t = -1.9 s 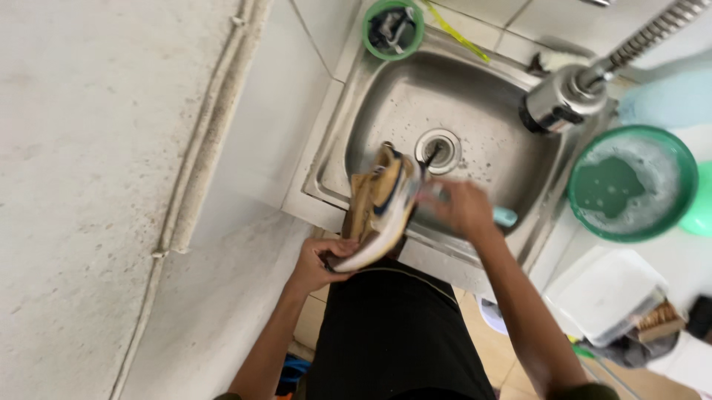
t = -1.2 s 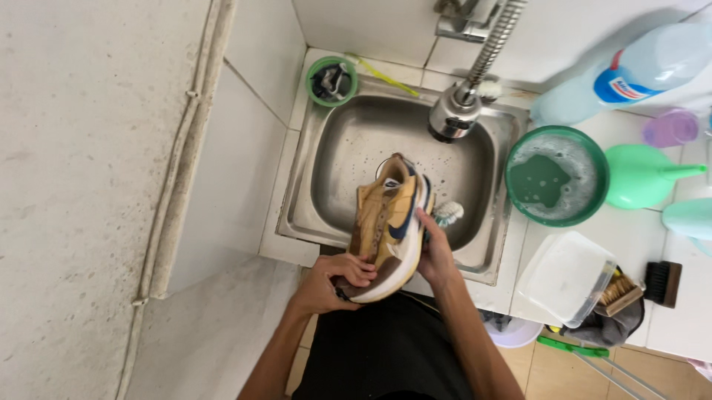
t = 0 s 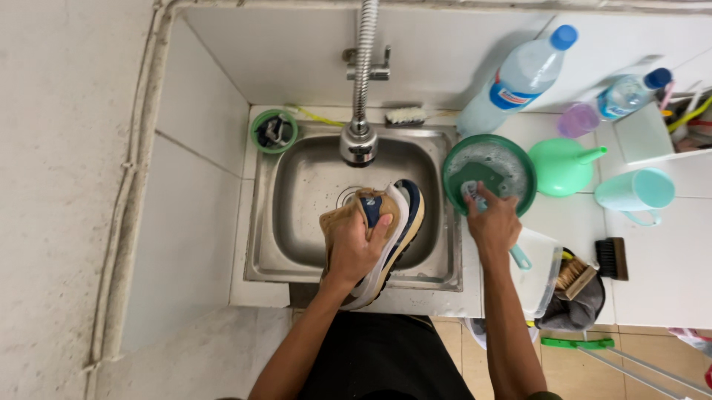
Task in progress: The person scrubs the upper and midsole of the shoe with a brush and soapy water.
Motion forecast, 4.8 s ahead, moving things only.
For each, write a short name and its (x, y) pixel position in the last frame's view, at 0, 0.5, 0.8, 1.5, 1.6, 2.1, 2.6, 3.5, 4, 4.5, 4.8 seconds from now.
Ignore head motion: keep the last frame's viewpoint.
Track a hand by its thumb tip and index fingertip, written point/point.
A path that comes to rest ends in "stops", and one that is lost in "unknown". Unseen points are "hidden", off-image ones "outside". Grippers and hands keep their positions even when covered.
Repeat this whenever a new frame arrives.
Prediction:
tan and navy sneaker: (376, 239) (340, 259) (329, 258) (326, 261) (325, 275) (316, 272) (303, 278) (346, 257) (343, 256) (347, 255) (350, 246)
light blue scrub brush: (495, 226) (411, 258) (401, 265) (404, 246) (400, 221) (399, 245) (402, 253) (429, 255) (443, 262) (444, 258) (457, 257)
left hand: (389, 218)/(377, 218) (336, 205)/(334, 195) (325, 208)/(322, 198) (331, 220)/(328, 210) (340, 225)/(336, 213) (335, 230)/(336, 223) (353, 244)/(345, 250) (370, 241)/(356, 253) (400, 249)/(373, 267) (386, 272)/(363, 290) (388, 219)/(371, 234)
right hand: (467, 199)/(479, 186) (364, 246)/(373, 235) (357, 256)/(363, 242) (361, 234)/(371, 217) (364, 204)/(372, 184) (354, 234)/(364, 222) (361, 244)/(372, 227) (414, 270)/(413, 243) (399, 299)/(406, 282) (406, 288)/(416, 269) (421, 263)/(437, 237)

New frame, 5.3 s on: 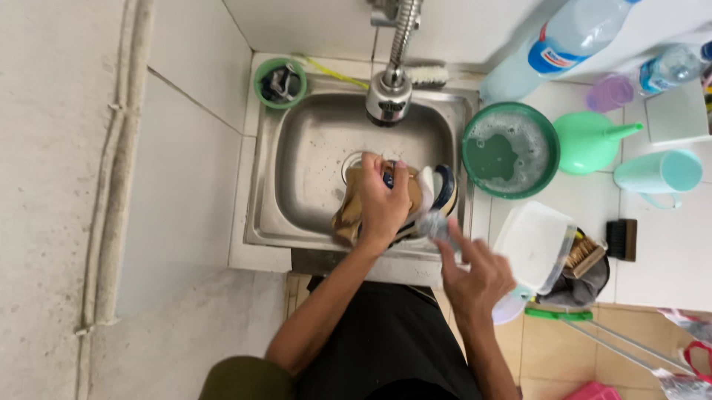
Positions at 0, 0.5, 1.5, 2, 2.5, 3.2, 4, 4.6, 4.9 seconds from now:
tan and navy sneaker: (398, 202) (401, 208) (379, 244) (376, 248) (381, 247) (347, 221) (338, 214) (330, 200) (323, 189)
light blue scrub brush: (465, 253) (491, 244) (498, 256) (469, 269) (468, 251) (454, 230) (385, 222) (375, 206) (375, 206)
yellow toothbrush: (336, 73) (336, 73) (336, 73) (336, 73) (336, 73) (336, 73) (336, 73) (314, 67) (316, 73)
left hand: (398, 163)/(386, 172) (404, 180)/(387, 186) (371, 236)/(345, 230) (360, 249)/(339, 240) (394, 261)/(368, 255) (363, 223)/(336, 223) (356, 210)/(333, 218) (324, 174)/(303, 189) (318, 173)/(296, 186)
right hand: (433, 235)/(450, 225) (465, 229)/(478, 220) (448, 258)/(455, 240) (433, 276)/(440, 256) (434, 253)/(439, 236) (427, 225)/(433, 218) (379, 221)/(376, 213) (338, 96)/(333, 86) (351, 86)/(346, 78)

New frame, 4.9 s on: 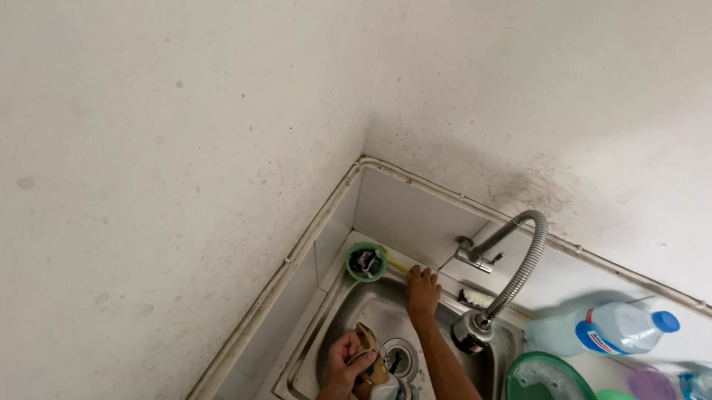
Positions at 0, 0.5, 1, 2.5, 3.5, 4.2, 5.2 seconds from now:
tan and navy sneaker: (374, 367) (392, 388) (389, 396) outside outside outside outside
yellow toothbrush: (398, 266) (429, 362) outside outside outside outside outside
left hand: (375, 349)/(351, 353) (398, 365)/(369, 366) outside outside outside outside (394, 386)/outside
right hand: (415, 280)/(413, 273) (438, 363)/(421, 370) outside outside outside outside outside

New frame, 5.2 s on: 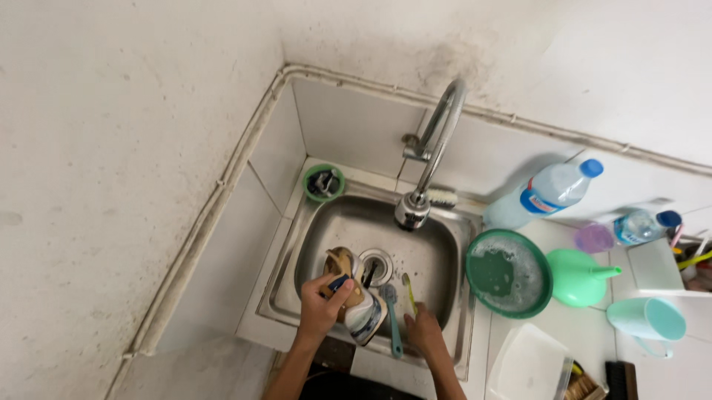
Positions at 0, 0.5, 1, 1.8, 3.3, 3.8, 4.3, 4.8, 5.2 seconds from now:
tan and navy sneaker: (356, 297) (349, 282) (344, 277) (347, 268) (345, 232) (354, 258) (340, 274) (337, 298) (329, 295)
yellow toothbrush: (411, 298) (394, 283) stops
chrome faucet handle: (431, 157) (433, 160) (434, 161) (424, 170) stops
left hand: (352, 281)/(340, 300) (355, 267)/(353, 272) (347, 261)/(345, 261) (345, 249)/(342, 252) (330, 187)/(317, 207) (359, 244)/(350, 244) (333, 272)/(316, 279) (337, 336)/(300, 341) (308, 351)/(299, 339)
right hand: (406, 316)/(411, 308) (414, 171)/(439, 150) (421, 179)/(436, 156) (394, 241)/(385, 241) (394, 241)/(376, 237) (394, 245)/(377, 242) (379, 252)/(361, 254) (373, 267)/(354, 287) (357, 276)/(345, 285)

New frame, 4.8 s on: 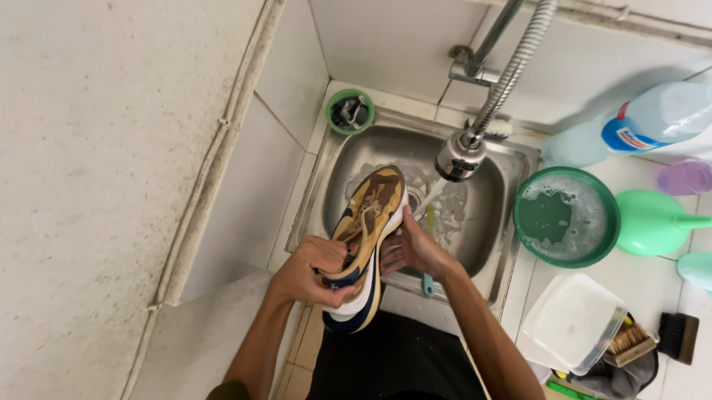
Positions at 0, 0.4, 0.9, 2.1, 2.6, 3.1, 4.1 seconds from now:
tan and navy sneaker: (365, 244) (357, 234) (345, 244) (338, 236) (340, 239) (344, 238) (347, 229)
light blue scrub brush: (427, 278) (427, 278) (427, 278) (424, 250) (422, 221) (407, 228) (421, 208)
left hand: (365, 285)/(325, 289) (335, 295)/(325, 283) (312, 285)/(340, 276) (331, 263)/(326, 249) (335, 262)/(331, 246) (340, 262)/(337, 250) (347, 254)/(336, 234)
right hand: (406, 204)/(384, 221) (388, 213)/(374, 221) (423, 177)/(414, 187) (406, 208)/(409, 203) (439, 167)/(413, 190) (416, 181)/(418, 190) (416, 217)/(420, 195)

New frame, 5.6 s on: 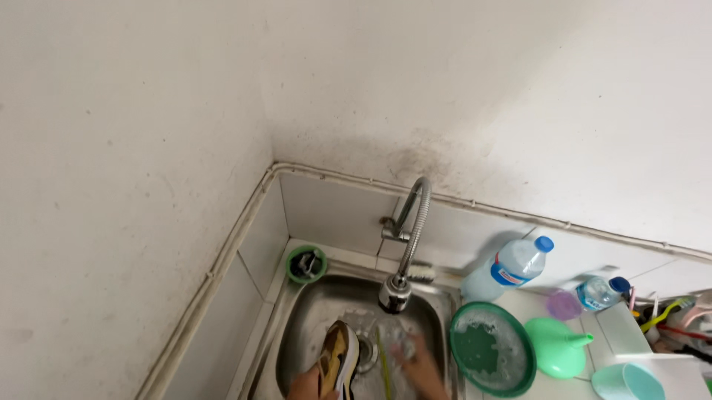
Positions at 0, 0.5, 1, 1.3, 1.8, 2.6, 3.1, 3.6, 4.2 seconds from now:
tan and navy sneaker: (337, 361) (356, 385) (347, 385) (353, 387) (356, 381) (362, 385) (361, 389) (359, 388) (366, 392)
light blue scrub brush: (409, 353) (504, 369) (513, 372) (524, 379) outside outside outside (430, 397) (435, 384)
left hand: (342, 385)/(333, 363) (368, 389)/(349, 390) outside/(358, 371) outside/(365, 390) outside outside outside outside outside
right hand: (393, 345)/(404, 336) (483, 344)/(478, 335) (479, 335)/(490, 332) (486, 336)/(498, 332) outside outside outside (391, 369)/(394, 357) (398, 358)/(404, 346)

